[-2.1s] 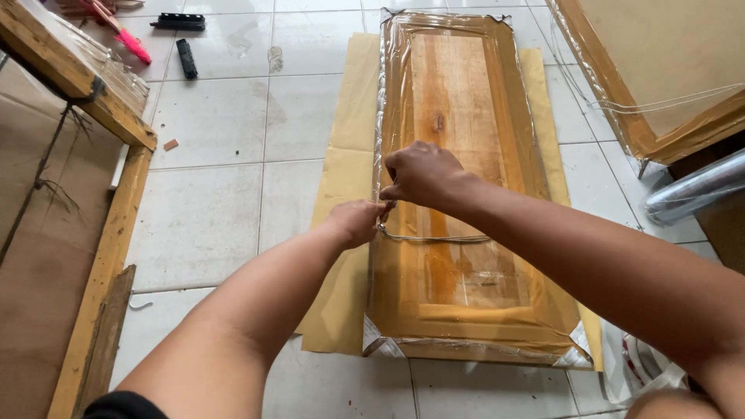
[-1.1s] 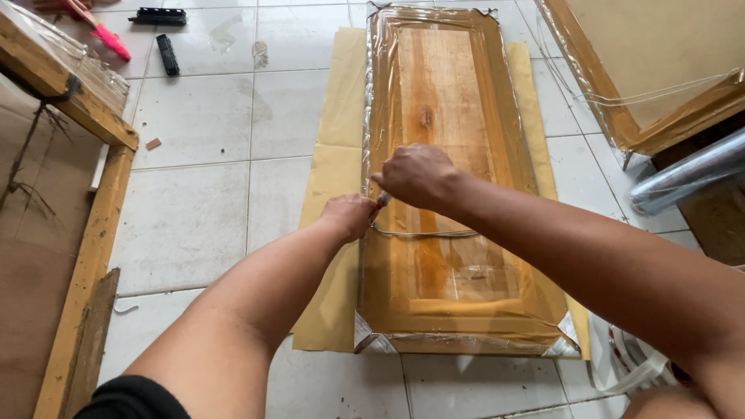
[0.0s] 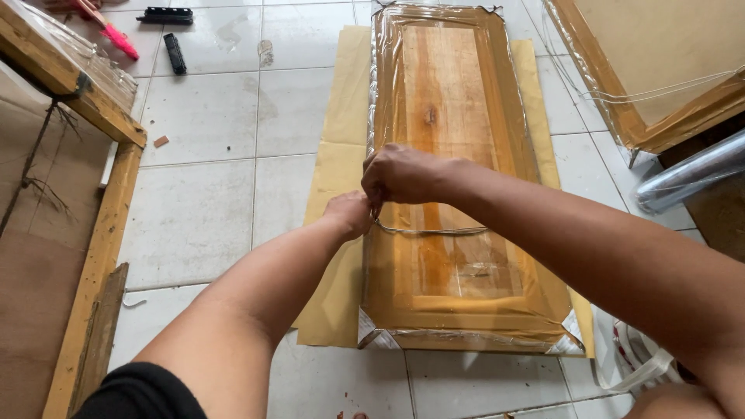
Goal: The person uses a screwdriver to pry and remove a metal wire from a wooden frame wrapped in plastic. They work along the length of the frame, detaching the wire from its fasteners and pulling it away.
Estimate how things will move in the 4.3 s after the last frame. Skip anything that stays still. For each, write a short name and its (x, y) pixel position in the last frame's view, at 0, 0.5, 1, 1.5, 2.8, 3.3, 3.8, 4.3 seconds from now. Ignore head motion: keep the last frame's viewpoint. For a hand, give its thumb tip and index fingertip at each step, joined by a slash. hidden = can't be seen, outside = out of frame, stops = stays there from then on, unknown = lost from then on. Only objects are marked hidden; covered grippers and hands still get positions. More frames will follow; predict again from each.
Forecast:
red-handled screwdriver: (377, 207) (378, 206) (379, 204) (377, 206) hidden (401, 209) (528, 176) (668, 209)
twisted metal wire: (431, 232) (430, 232) (430, 232) (430, 232) (413, 232) (430, 234) (462, 212) (652, 210)
left hand: (370, 220)/(370, 217) (371, 221)/(372, 215) (372, 215)/(377, 218) (370, 219)/(372, 221) (374, 218)/(371, 218) (371, 221)/(369, 218) (393, 209)/(383, 215) outside
right hand: (376, 197)/(375, 203) (371, 184)/(378, 185) (373, 203)/(368, 156) (376, 191)/(373, 202) (379, 198)/(369, 201) (411, 215)/(416, 208) (533, 180)/(541, 192) (669, 210)/(656, 227)

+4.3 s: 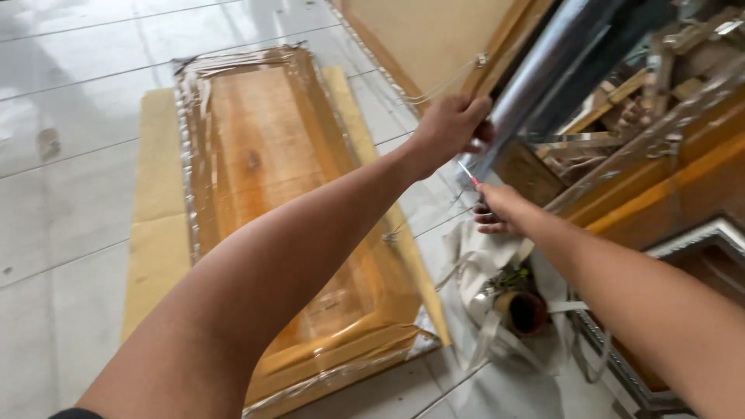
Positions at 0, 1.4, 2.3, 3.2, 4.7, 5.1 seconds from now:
long plastic-wrapped wooden frame: (285, 196) (285, 196) (285, 196) (288, 209) (197, 201) (197, 201)
red-handled screwdriver: (477, 184) (419, 176) (287, 261) (412, 258) (336, 273) (284, 318)
left hand: (495, 105)/(494, 122) (382, 196)/(370, 190) (277, 332)/(257, 258) (206, 352)/(186, 333) (251, 358)/(249, 340) (241, 349)/(244, 331)
right hand: (476, 185)/(477, 201) (412, 196)/(414, 198) (238, 285)/(253, 276) (401, 258)/(407, 264) (326, 276)/(331, 270) (287, 323)/(281, 318)

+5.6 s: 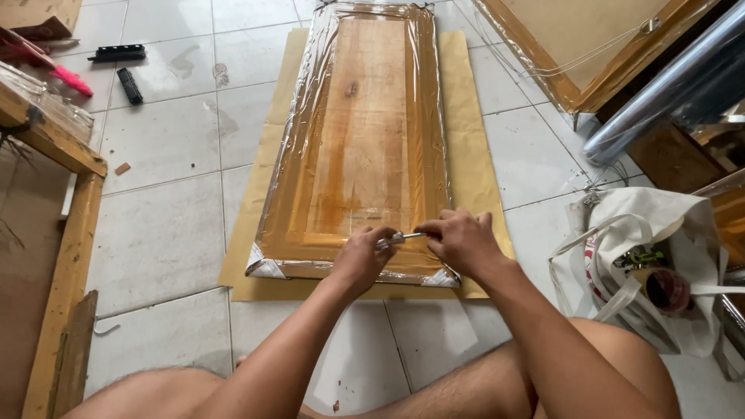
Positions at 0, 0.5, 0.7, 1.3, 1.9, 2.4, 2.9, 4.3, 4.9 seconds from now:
long plastic-wrapped wooden frame: (365, 116) (365, 116) (365, 116) (365, 116) (346, 106) stops
red-handled screwdriver: (419, 234) (405, 240) (401, 252) (459, 226) (434, 227) (438, 259) (433, 261) (428, 271) (426, 280)
left hand: (392, 250)/(397, 235) (396, 254)/(398, 243) (395, 256)/(399, 259) (416, 281)/(430, 246) (336, 266)/(357, 231) (375, 277)/(393, 244) (372, 284)/(393, 245) stops
right hand: (431, 239)/(420, 235) (414, 243)/(400, 219) (408, 253)/(395, 234) (433, 226)/(437, 230) (413, 234)/(412, 227) (442, 257)/(438, 258) (432, 270)/(427, 257) (422, 261)/(420, 280) (414, 249)/(420, 272)

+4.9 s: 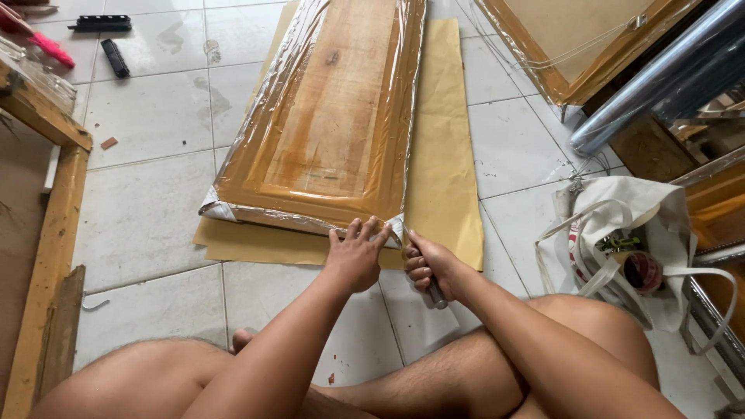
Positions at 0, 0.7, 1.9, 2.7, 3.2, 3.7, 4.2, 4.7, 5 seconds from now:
red-handled screwdriver: (419, 261) (420, 244) (410, 252) (411, 243) (416, 253) (414, 252) (411, 245) stops
left hand: (370, 264)/(388, 229) (369, 266)/(384, 228) (370, 271)/(384, 228) (370, 271)/(384, 228) (366, 265)/(380, 233) (352, 258)/(374, 243) (354, 263)/(372, 243) stops
right hand: (408, 230)/(413, 252) (417, 244)/(426, 263) (403, 240)/(413, 264) (408, 243)/(422, 261) (406, 240)/(418, 253) (414, 254)/(414, 258) (422, 247)/(422, 260) (410, 249)/(430, 270) (406, 241)/(419, 257)

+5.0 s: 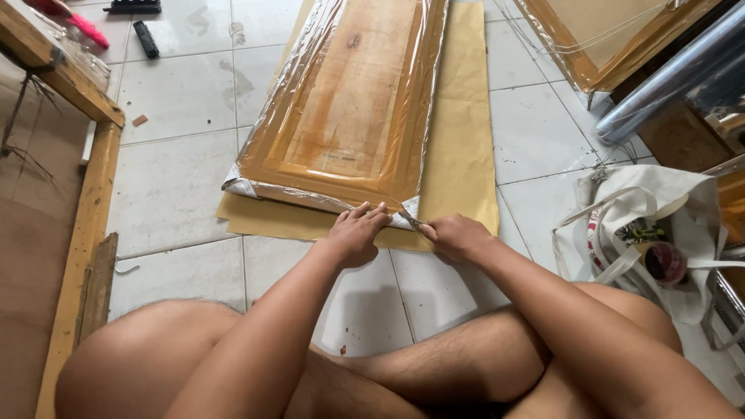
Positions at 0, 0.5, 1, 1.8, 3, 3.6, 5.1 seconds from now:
red-handled screwdriver: (427, 228) (432, 225) (429, 222) (430, 230) (434, 218) (433, 212) (421, 228)
right hand: (421, 223)/(433, 240) (426, 224)/(443, 243) (425, 224)/(444, 241) (424, 230)/(446, 247) (417, 214)/(440, 236) (418, 207)/(448, 233) (418, 231)/(423, 235)

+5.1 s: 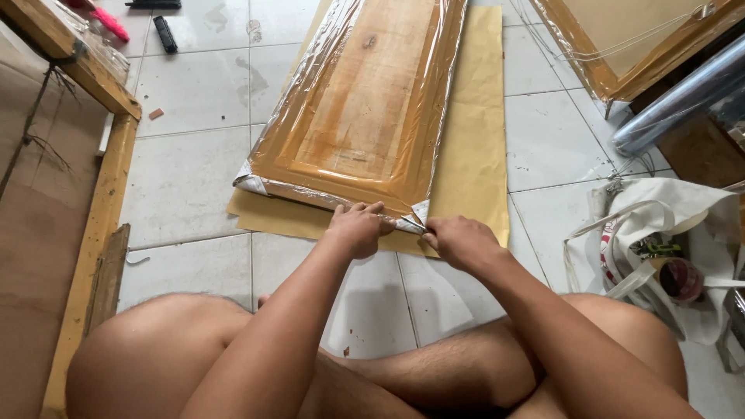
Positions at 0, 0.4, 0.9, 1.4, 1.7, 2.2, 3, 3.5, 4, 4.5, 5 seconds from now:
red-handled screwdriver: (430, 232) (428, 233) (426, 230) (425, 234) (416, 234) (420, 232) (425, 222) (418, 210) (418, 213) (422, 208) (425, 208)
left hand: (370, 237)/(394, 231) (366, 239)/(393, 228) (361, 241)/(393, 226) (360, 241)/(394, 226) (359, 241)/(393, 226) (362, 241)/(394, 224) (366, 243)/(392, 225) (358, 238)/(392, 214) stops
right hand: (426, 235)/(431, 239) (426, 232)/(428, 234) (438, 232)/(440, 235) (421, 230)/(433, 249) (413, 231)/(422, 255) (417, 230)/(436, 258) (417, 214)/(444, 238) (419, 193)/(426, 229) (408, 226)/(413, 223) (413, 223)/(415, 221) (415, 221)/(417, 224)

